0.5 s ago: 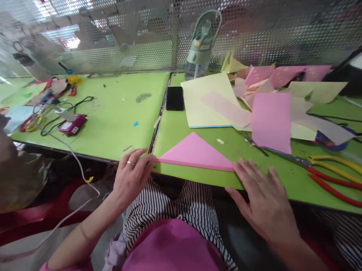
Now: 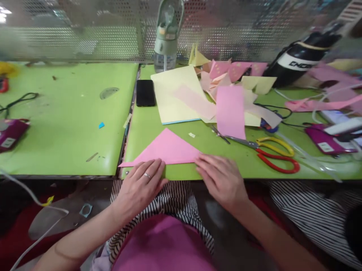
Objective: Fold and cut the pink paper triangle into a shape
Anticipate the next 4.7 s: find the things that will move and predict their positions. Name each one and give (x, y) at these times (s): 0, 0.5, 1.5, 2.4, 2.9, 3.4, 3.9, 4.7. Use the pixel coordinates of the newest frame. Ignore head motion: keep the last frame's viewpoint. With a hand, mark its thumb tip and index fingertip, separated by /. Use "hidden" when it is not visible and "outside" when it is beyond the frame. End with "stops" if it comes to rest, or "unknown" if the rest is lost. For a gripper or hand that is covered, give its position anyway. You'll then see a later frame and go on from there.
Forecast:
pink paper triangle: (167, 148) (167, 149) (167, 154) (171, 145) (175, 164) (176, 164) (182, 155) (195, 137)
left hand: (165, 179)/(166, 163) (170, 185)/(165, 163) (134, 181)/(126, 161) (168, 148)/(166, 152) (176, 161)/(170, 161) (170, 150)/(161, 155) (142, 140)/(139, 145) (180, 129)/(176, 134)
right hand: (199, 168)/(194, 161) (202, 155)/(207, 158) (196, 178)/(197, 169) (185, 175)/(189, 148) (194, 135)/(193, 133) (205, 135)/(203, 138) (218, 136)/(218, 137) (210, 118)/(212, 124)

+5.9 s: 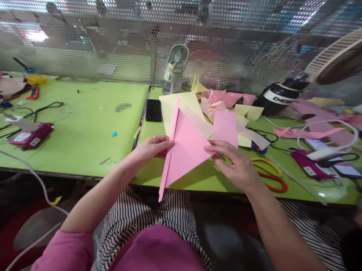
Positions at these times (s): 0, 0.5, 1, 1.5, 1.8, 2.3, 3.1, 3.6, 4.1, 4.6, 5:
pink paper triangle: (184, 148) (185, 151) (180, 159) (185, 151) (178, 151) (179, 157) (187, 157) (186, 166) (194, 177) (197, 182) (198, 172)
left hand: (175, 142)/(171, 148) (176, 145)/(172, 150) (174, 152)/(169, 150) (178, 157)/(174, 149) (178, 151)/(178, 149) (178, 147)/(180, 150) (178, 160)/(175, 153) (178, 178)/(187, 178) (184, 183)/(176, 189) (184, 183)/(176, 191) (187, 182)/(185, 179)
right hand: (214, 156)/(203, 149) (211, 155)/(207, 154) (202, 159)/(200, 154) (182, 170)/(169, 170) (177, 170)/(172, 170) (175, 165)/(175, 165) (184, 182)/(170, 181) (186, 158)/(185, 154) (193, 151)/(195, 152) (195, 148)/(196, 154) (212, 141)/(215, 148)

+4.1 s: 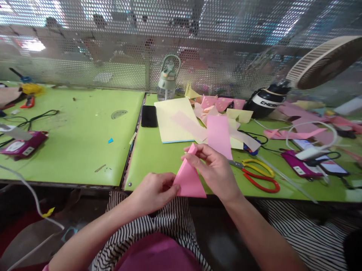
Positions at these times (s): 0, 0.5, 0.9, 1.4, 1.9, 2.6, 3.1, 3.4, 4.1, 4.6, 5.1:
pink paper triangle: (188, 181) (191, 185) (192, 176) (195, 176) (196, 181) (194, 174) (178, 162) (165, 155) (163, 155) (178, 155) (173, 155)
left hand: (179, 187)/(172, 194) (179, 187)/(171, 196) (182, 186)/(180, 183) (178, 191)/(174, 186) (176, 189)/(169, 183) (174, 184)/(173, 172) (165, 164)/(165, 164) (150, 156)/(150, 156) (150, 158)/(148, 158) (164, 158)/(162, 160) (160, 159)/(158, 160)
right hand: (186, 155)/(188, 156) (187, 152)/(189, 158) (203, 145)/(206, 151) (217, 146)/(217, 152) (218, 155)/(223, 160) (212, 145)/(216, 151) (183, 171)/(176, 152) (180, 190)/(186, 170) (196, 174)/(198, 164) (173, 170)/(176, 165) (178, 168)/(179, 159)

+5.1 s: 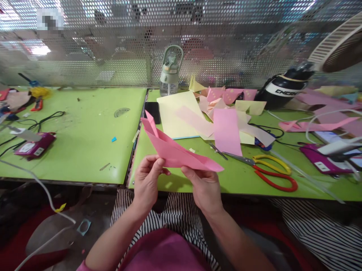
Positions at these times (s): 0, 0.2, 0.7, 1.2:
pink paper triangle: (175, 153) (172, 153) (174, 155) (181, 176)
left hand: (161, 158)/(160, 159) (159, 157)/(158, 158) (162, 160)/(162, 157) (171, 173)/(170, 162)
right hand: (182, 166)/(183, 157) (194, 166)/(196, 163) (202, 160)/(191, 157) (193, 165)/(190, 161)

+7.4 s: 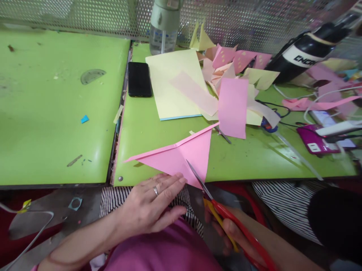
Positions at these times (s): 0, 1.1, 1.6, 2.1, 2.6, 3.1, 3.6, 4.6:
pink paper triangle: (181, 160) (184, 162) (182, 163) (183, 165) (186, 167) stops
left hand: (181, 207)/(184, 180) (185, 211)/(187, 183) (185, 211)/(187, 183) (186, 215)/(189, 187) (187, 217)/(190, 189) stops

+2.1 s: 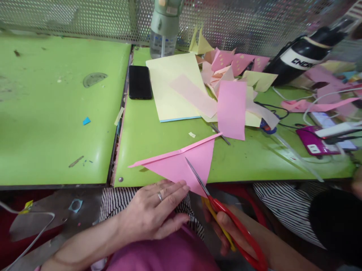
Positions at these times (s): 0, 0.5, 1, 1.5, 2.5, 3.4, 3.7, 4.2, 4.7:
scissors with red and yellow handles: (216, 206) (216, 206) (216, 206) (216, 207) (218, 208) (219, 212) (219, 211) (220, 212) (264, 199)
left hand: (185, 216)/(188, 188) (186, 218)/(189, 190) (186, 217)/(189, 190) (187, 218)/(191, 191) (186, 216)/(190, 190) (189, 217)/(193, 193) (189, 218)/(194, 193) (189, 217)/(194, 194) (167, 192)/(181, 178)

